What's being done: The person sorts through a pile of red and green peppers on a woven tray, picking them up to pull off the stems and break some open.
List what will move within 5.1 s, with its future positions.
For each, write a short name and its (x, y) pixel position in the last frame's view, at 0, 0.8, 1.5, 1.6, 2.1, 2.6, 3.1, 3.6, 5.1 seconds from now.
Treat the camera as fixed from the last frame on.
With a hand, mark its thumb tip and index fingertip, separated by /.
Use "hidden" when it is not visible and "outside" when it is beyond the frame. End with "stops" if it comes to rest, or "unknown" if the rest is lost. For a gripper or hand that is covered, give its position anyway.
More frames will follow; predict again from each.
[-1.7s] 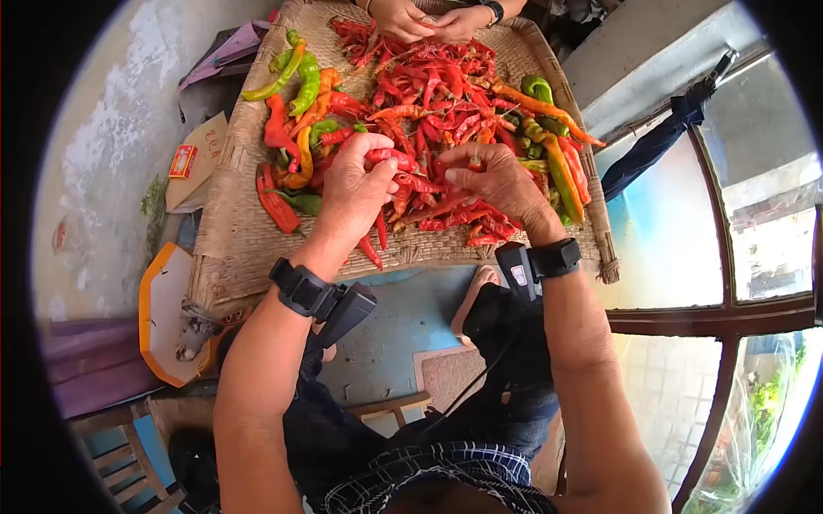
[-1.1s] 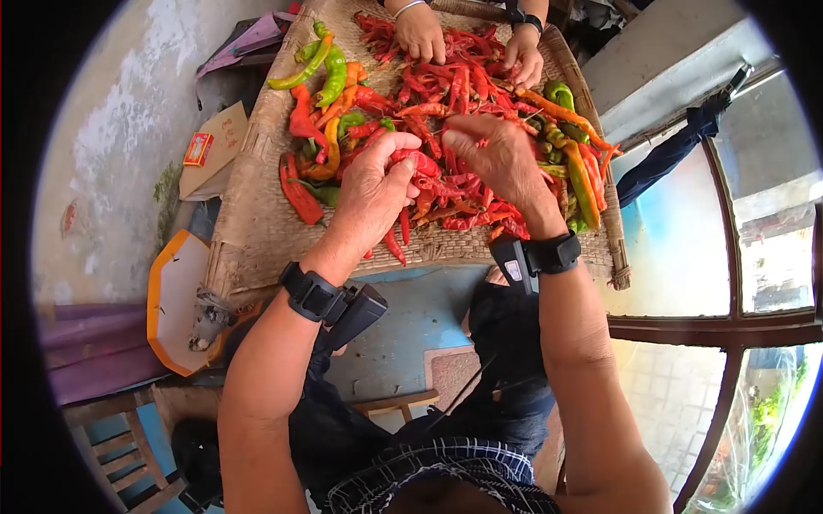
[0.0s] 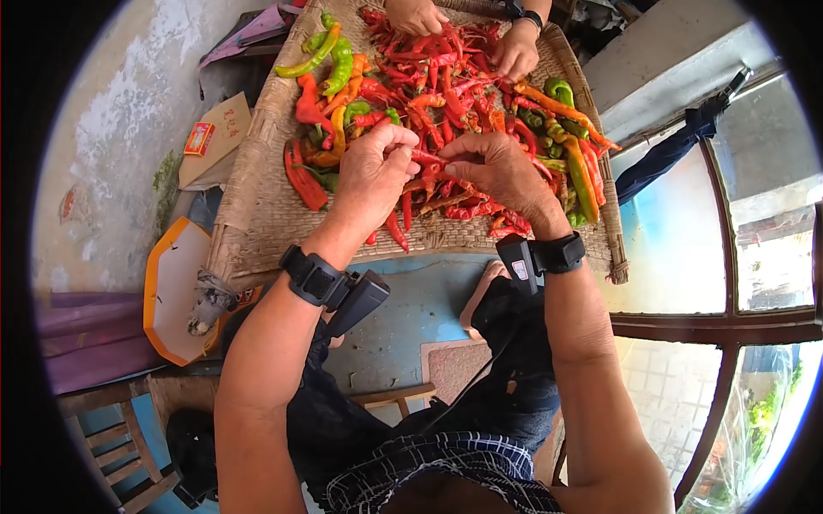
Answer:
small orange pepper: hidden hidden (419, 144) (412, 133) (397, 125) (362, 103) (324, 91) (318, 89) (303, 85)
shriveled yellow-brown pepper: hidden hidden (414, 192) (414, 192) (414, 192) (383, 197) (453, 77) hidden hidden
left hand: (408, 148)/(415, 143) (418, 186)/(427, 158) (421, 155)/(414, 150) (421, 142)/(411, 144) (406, 132)/(395, 146) (376, 108)/(377, 123) (337, 94)/(350, 106) (335, 92)/(346, 106) (320, 86)/(331, 101)
right hand: (450, 170)/(446, 158) (476, 120)/(490, 91) (502, 125)/(496, 116) (515, 101)/(518, 84) (455, 150)/(455, 145) (416, 203)/(409, 184) (467, 92)/(467, 88) (397, 178)/(400, 167) (382, 129)/(382, 99)

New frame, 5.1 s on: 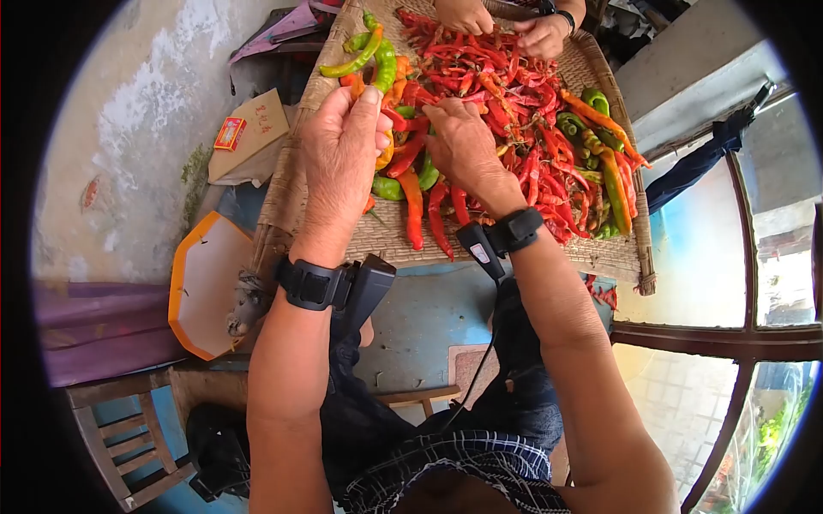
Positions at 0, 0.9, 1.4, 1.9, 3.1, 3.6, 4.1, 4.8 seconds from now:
small orange pepper: (358, 87) (354, 87) (363, 87) (371, 89) (383, 88) (409, 92) (415, 99) (482, 147)
long tapered red pepper: (438, 224) (438, 224) (438, 224) (438, 224) (471, 231) hidden hidden hidden
small green pepper piece: hidden hidden hidden hidden hidden hidden (483, 152) (529, 164)
left hand: (376, 90)/(386, 105) (371, 91)/(380, 105) (380, 91)/(387, 108) (389, 96)/(395, 105) (399, 96)/(404, 104) (425, 103)/(424, 112) (428, 101)/(431, 112) (490, 158)/(471, 168)
right hand: (428, 134)/(428, 104) (511, 93)/(501, 91) (425, 161)/(413, 146) (490, 130)/(502, 112) (454, 212)/(448, 196) (453, 215)/(447, 197) (483, 172)/(489, 173) (534, 177)/(530, 174)

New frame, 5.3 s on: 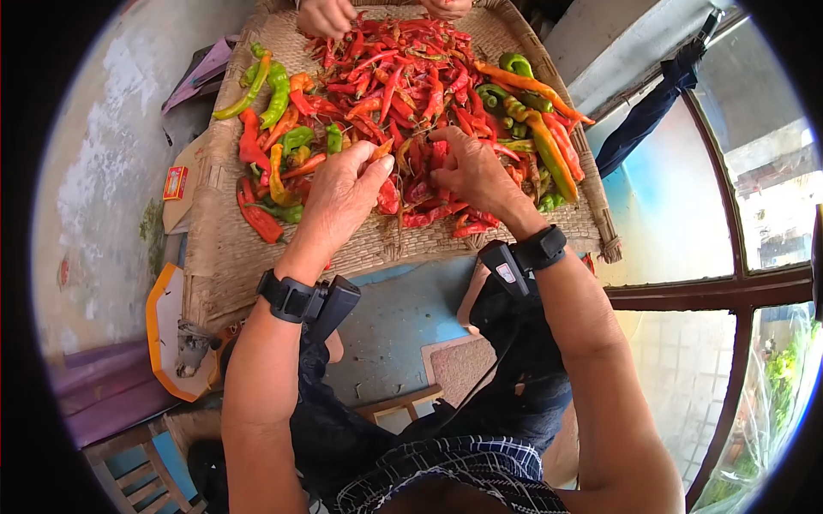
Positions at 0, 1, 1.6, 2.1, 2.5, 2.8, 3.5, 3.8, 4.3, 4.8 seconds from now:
small orange pepper: (382, 150) (384, 165) (376, 119) hidden hidden hidden hidden hidden hidden hidden
left hand: (388, 159)/(373, 176) (389, 178)/(385, 173) (392, 132)/(390, 119) (413, 166)/(416, 130) (402, 103)/(397, 74) (415, 126)/(404, 117) (418, 86)/(415, 89) (357, 107)/(341, 110) (427, 147)/(413, 145) (429, 95)/(422, 89)
right hand: (433, 176)/(439, 140) (465, 188)/(467, 179) (515, 114)/(524, 90) (552, 123)/(553, 112) (571, 135)/(565, 122) (573, 136)/(567, 126) (567, 142)/(562, 139) (550, 145)/(544, 144) (544, 152)/(539, 153) (528, 156)/(526, 159)

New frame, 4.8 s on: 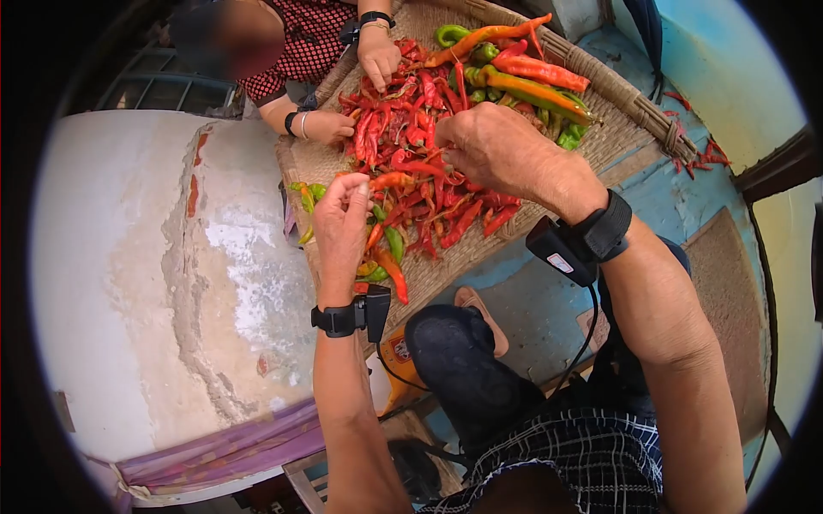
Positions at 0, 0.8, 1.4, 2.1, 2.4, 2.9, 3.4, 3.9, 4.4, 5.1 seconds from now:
slim red pepper: hidden hidden hidden hidden hidden (423, 172) (334, 153) hidden hidden hidden
left hand: (352, 181)/(353, 175) (412, 183)/(411, 169) (398, 156)/(393, 156) (384, 180)/(369, 176) (391, 206)/(382, 193) (421, 186)/(412, 175) (350, 163)/(345, 160) (409, 184)/(405, 181) (410, 218)/(403, 209) (419, 219)/(412, 215)
right hand: (453, 150)/(462, 148) (459, 152)/(461, 148) (459, 150)/(465, 143) (475, 158)/(470, 153) (465, 164)/(475, 157) (461, 158)/(472, 151) (466, 160)/(473, 154) (463, 159)/(471, 154) (467, 161)/(472, 154) (459, 168)/(465, 161)

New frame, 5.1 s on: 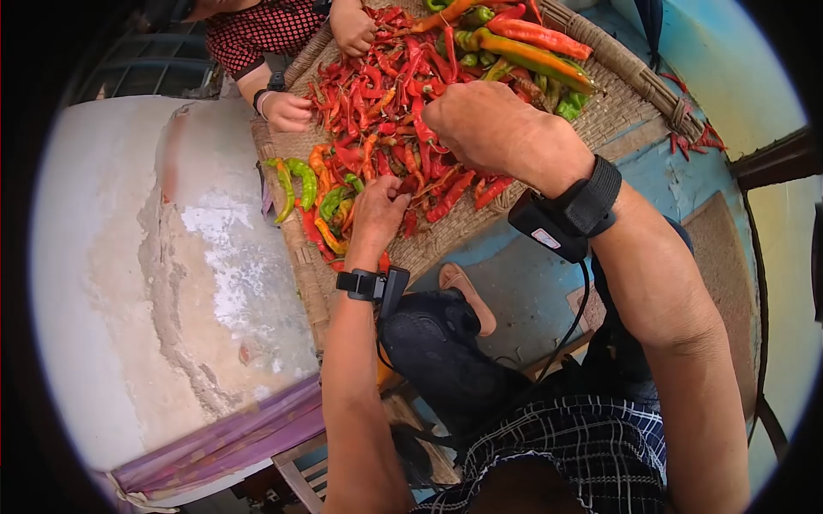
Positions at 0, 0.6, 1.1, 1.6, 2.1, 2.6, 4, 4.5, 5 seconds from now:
glossy red pepper: (420, 121) (420, 121) (420, 121) (421, 112) (329, 100) hidden hidden hidden hidden
left hand: (403, 192)/(396, 188) (368, 146)/(349, 124) (363, 125)/(358, 120) (426, 123)/(407, 129) (321, 114)/(329, 112) (380, 143)/(375, 145) (372, 151)/(369, 150) (405, 190)/(395, 193) (319, 141)/(299, 142)
right hand: (449, 133)/(456, 125) (462, 131)/(459, 128) (459, 123)/(464, 117) (474, 103)/(469, 98) (475, 107)/(470, 101) (460, 111)/(469, 106) (456, 118)/(466, 114) (456, 130)/(463, 123) (507, 108)/(511, 103)

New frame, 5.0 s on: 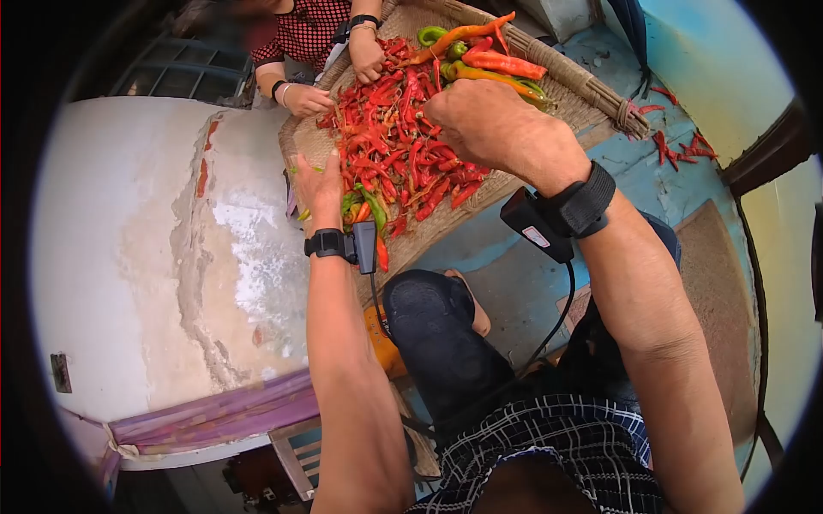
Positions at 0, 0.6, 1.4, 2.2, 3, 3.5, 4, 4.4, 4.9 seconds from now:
thin red pepper: hidden hidden (450, 140) (391, 171) hidden hidden hidden hidden hidden
left hand: (333, 152)/(318, 153) (398, 169)/(399, 174) (436, 155)/(434, 143) (384, 182)/(381, 174) (382, 160)/(374, 148) (420, 173)/(420, 171) (421, 176)/(419, 172) (371, 148)/(376, 146) (399, 159)/(400, 157)
right hand: (451, 125)/(456, 121) (489, 124)/(487, 124) (468, 118)/(474, 116) (437, 161)/(444, 157) (437, 143)/(440, 137) (495, 142)/(488, 140) (487, 147)/(486, 143) (411, 134)/(424, 135) (390, 144)/(401, 149)

